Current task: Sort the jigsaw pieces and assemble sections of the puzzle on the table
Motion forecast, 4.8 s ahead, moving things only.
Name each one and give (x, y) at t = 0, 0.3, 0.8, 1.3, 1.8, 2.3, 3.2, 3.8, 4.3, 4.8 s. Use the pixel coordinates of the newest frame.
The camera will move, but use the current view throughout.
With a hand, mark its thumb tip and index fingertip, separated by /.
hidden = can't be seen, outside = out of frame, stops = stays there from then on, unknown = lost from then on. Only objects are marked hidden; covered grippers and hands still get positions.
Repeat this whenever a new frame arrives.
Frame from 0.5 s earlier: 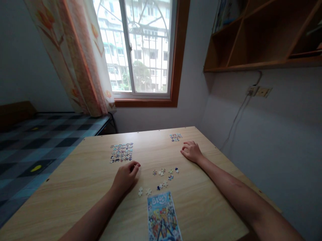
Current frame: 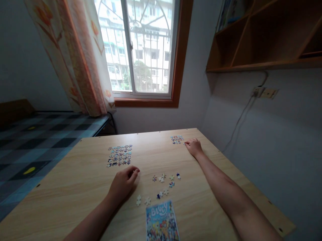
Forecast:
pale green jigsaw piece: (172, 177) (172, 177) (172, 177) (172, 177) (172, 177) (172, 177) (172, 177) (172, 177) (172, 177) (173, 169)
right hand: (186, 143)/(185, 143) (187, 144)/(185, 143) (186, 144)/(184, 144) (184, 144)/(182, 142) (185, 144)/(183, 142) (185, 144)/(182, 143) (186, 144)/(183, 142) (185, 144)/(182, 141) (175, 152)/(174, 150) (174, 169)/(175, 167)

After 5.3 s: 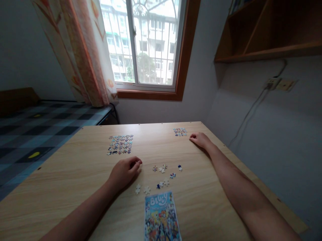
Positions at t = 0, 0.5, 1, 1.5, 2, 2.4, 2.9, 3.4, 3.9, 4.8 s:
pale green jigsaw piece: (176, 153) (178, 147) (178, 147) (178, 147) (178, 147) (178, 147) (178, 147) (178, 147) (178, 147) (178, 138)
dark blue and white jigsaw piece: (180, 167) (180, 167) (187, 154) (191, 138) (188, 134) (187, 134) (187, 134) (187, 134) hidden hidden
right hand: (190, 139)/(190, 139) (182, 157)/(183, 155) (187, 155)/(190, 152) (191, 138)/(190, 138) (190, 134)/(189, 133) (190, 136)/(188, 134) (189, 136)/(188, 134) (189, 135)/(188, 134) (179, 146)/(178, 148) (180, 140)/(177, 138)

